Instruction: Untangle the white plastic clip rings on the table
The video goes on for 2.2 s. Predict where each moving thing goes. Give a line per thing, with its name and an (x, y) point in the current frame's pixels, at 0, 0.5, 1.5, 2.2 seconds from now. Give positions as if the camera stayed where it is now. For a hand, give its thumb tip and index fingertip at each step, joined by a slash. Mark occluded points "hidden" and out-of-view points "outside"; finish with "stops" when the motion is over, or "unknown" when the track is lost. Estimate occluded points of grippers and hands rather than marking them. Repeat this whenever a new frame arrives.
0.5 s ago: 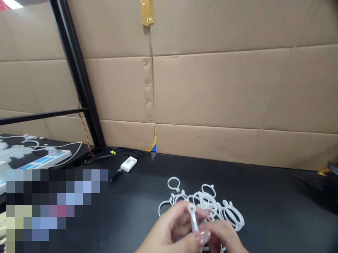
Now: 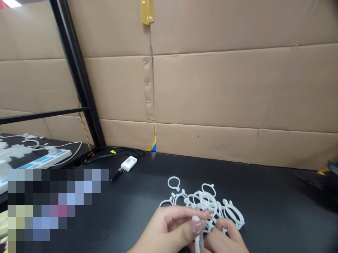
white plastic clip ring: (198, 235) (205, 206) hidden hidden
pile of white plastic clip rings: (206, 207) (206, 207) (203, 212) (199, 171)
left hand: (204, 226)/(211, 217) (186, 193)/(196, 195) (180, 195)/(185, 188) (199, 187)/(189, 161)

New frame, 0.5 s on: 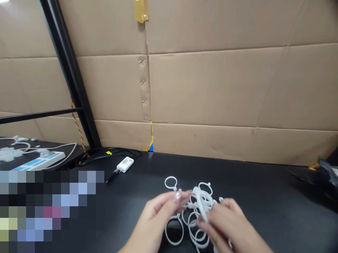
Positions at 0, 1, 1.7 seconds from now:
pile of white plastic clip rings: (194, 219) (199, 211) (195, 170)
left hand: (182, 193)/(192, 194) (176, 194)/(182, 187) (196, 186)/(186, 160)
right hand: (203, 219)/(209, 236) (203, 232)/(206, 232) (195, 174)/(198, 173)

